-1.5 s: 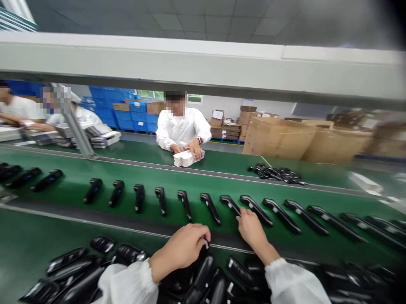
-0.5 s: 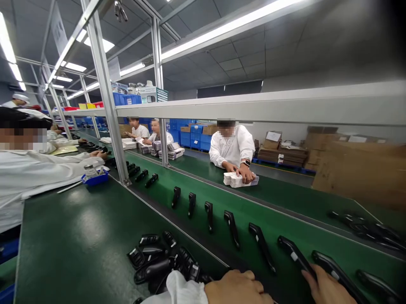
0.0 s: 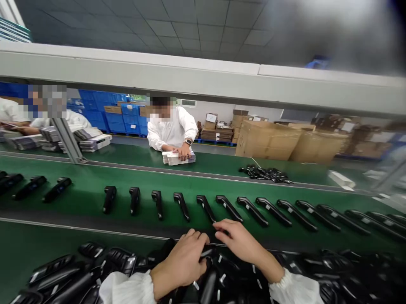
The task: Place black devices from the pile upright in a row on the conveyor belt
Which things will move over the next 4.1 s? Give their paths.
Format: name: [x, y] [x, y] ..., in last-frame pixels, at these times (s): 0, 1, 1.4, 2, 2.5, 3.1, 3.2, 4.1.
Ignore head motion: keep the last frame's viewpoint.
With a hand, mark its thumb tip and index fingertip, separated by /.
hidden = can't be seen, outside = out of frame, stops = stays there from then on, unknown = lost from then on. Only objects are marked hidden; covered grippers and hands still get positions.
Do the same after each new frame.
black plastic cover: [207, 248] [235, 223] hidden hidden hidden hidden hidden hidden
black plastic cover: hidden hidden [212, 243] [215, 236] [235, 213] hidden hidden hidden
black plastic cover: hidden hidden hidden hidden [185, 246] [206, 233] [209, 236] hidden
left hand: [202, 261]/[209, 250] [215, 236]/[211, 238] [212, 255]/[212, 250] [218, 240]/[215, 239] [177, 247]/[179, 245] [209, 233]/[206, 239] [214, 234]/[213, 241] [214, 243]/[211, 248]
right hand: [217, 232]/[211, 228] [228, 226]/[227, 225] [241, 217]/[238, 209] [214, 244]/[212, 235] [237, 218]/[230, 211] [216, 231]/[213, 216] [214, 230]/[210, 220] [221, 233]/[215, 226]

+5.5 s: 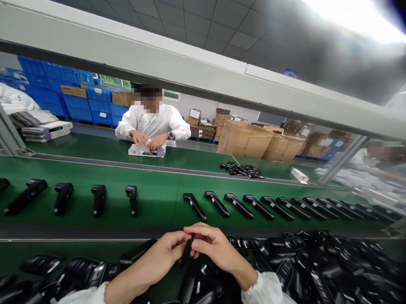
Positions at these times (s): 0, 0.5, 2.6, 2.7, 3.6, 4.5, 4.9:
black plastic cover: [187, 250] [209, 212] hidden hidden hidden hidden hidden
black plastic cover: hidden hidden hidden hidden [150, 224] [198, 209] hidden
black plastic cover: hidden hidden hidden hidden hidden [142, 244] [162, 225]
left hand: [192, 240]/[193, 252] [154, 272]/[164, 261] unknown
right hand: [191, 244]/[183, 232] [210, 212]/[206, 208] unknown

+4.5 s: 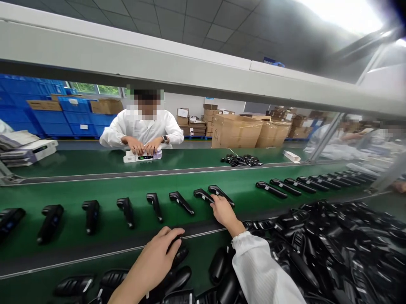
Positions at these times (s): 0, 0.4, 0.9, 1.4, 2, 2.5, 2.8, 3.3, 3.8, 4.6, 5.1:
black plastic cover: [174, 242] [189, 221] [206, 204] [209, 200] hidden hidden hidden hidden hidden hidden hidden
black plastic cover: hidden hidden [185, 251] [178, 245] [203, 204] [210, 205] [212, 200] hidden hidden hidden hidden
black plastic cover: hidden hidden hidden hidden hidden [171, 235] [175, 227] [182, 211] [214, 201] [224, 202] hidden
black plastic cover: hidden hidden hidden hidden hidden hidden hidden hidden hidden [200, 240] [193, 225]
left hand: [181, 238]/[186, 233] [185, 220]/[184, 228] [181, 257]/[188, 241] [170, 254]/[180, 238] [181, 245]/[178, 235] [176, 233]/[178, 235] [177, 224]/[173, 224] [184, 222]/[178, 218] [207, 264]/[205, 253] [190, 248]/[198, 240] [191, 231]/[194, 224]
right hand: [213, 203]/[210, 195] [197, 210]/[193, 204] [207, 205]/[203, 200] [210, 200]/[210, 196] [196, 208]/[195, 207] [210, 207]/[207, 196] [214, 204]/[212, 197] [191, 210]/[190, 205] [211, 204]/[207, 198] [225, 206]/[223, 196] [220, 195]/[219, 188]

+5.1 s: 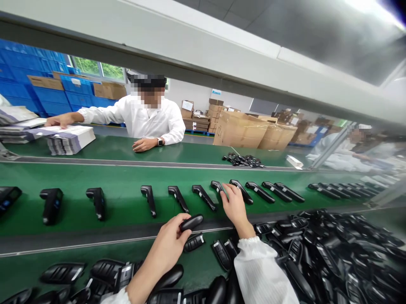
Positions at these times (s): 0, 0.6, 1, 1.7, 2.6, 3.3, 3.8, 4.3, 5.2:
black plastic cover: [191, 223] [227, 196] [233, 201] [237, 197] hidden hidden hidden hidden hidden
black plastic cover: [193, 242] [194, 243] [195, 242] [193, 232] [231, 213] hidden hidden hidden hidden
black plastic cover: hidden hidden hidden hidden hidden [227, 233] [234, 200] hidden hidden
black plastic cover: hidden hidden hidden hidden hidden [244, 251] [244, 250] [222, 232] [221, 201]
left hand: [188, 230]/[192, 222] [188, 254]/[194, 240] [188, 247]/[195, 244] [190, 237]/[192, 237] [234, 228]/[229, 217] [224, 235]/[224, 238] [233, 247]/[241, 244] [216, 232]/[218, 234] [174, 270]/[174, 263]
right hand: [221, 194]/[220, 188] [227, 201]/[224, 193] [232, 204]/[229, 197] [235, 199]/[234, 192] [234, 209]/[228, 202] [236, 207]/[231, 195] [236, 204]/[232, 198] [229, 205]/[226, 193] [223, 203]/[218, 196]

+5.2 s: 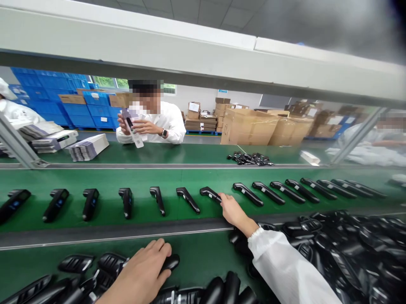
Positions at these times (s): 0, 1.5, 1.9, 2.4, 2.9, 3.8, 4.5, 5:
black plastic cover: hidden [210, 277] [194, 245] [198, 230] [216, 206] hidden hidden hidden
black plastic cover: hidden hidden hidden hidden [196, 247] [196, 223] [219, 202] hidden
black plastic cover: hidden hidden hidden hidden hidden hidden [203, 264] [200, 232]
left hand: [167, 266]/[169, 259] [204, 291]/[211, 269] [190, 252]/[195, 239] [194, 239]/[199, 224] [194, 258]/[194, 244] [196, 232]/[196, 233] [191, 253]/[197, 256] [186, 241]/[194, 247]
right hand: [223, 202]/[218, 194] [226, 207]/[221, 195] [227, 201]/[227, 193] [196, 236]/[196, 223] [215, 213]/[211, 209] [198, 222]/[195, 212] [219, 203]/[219, 196] [198, 238]/[189, 229]

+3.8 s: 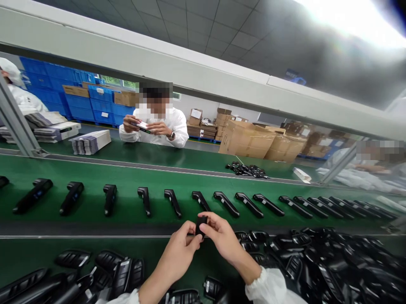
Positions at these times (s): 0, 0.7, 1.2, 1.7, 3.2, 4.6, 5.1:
black plastic cover: [200, 226] [219, 209] hidden hidden hidden hidden hidden
black plastic cover: hidden [204, 267] [204, 235] [212, 210] hidden hidden hidden
black plastic cover: hidden hidden hidden hidden [185, 255] [208, 209] hidden
black plastic cover: hidden hidden hidden hidden hidden [170, 251] [170, 238]
left hand: [200, 234]/[200, 236] [193, 255]/[198, 260] [192, 242]/[199, 249] outside/[216, 288] [173, 249]/[182, 252] [166, 244]/[174, 252] [172, 240]/[173, 240]
right hand: [203, 225]/[199, 216] [219, 211]/[219, 203] [203, 240]/[194, 231] [211, 213]/[208, 203] [208, 205]/[210, 204] [211, 211]/[209, 203] [210, 207]/[210, 202]

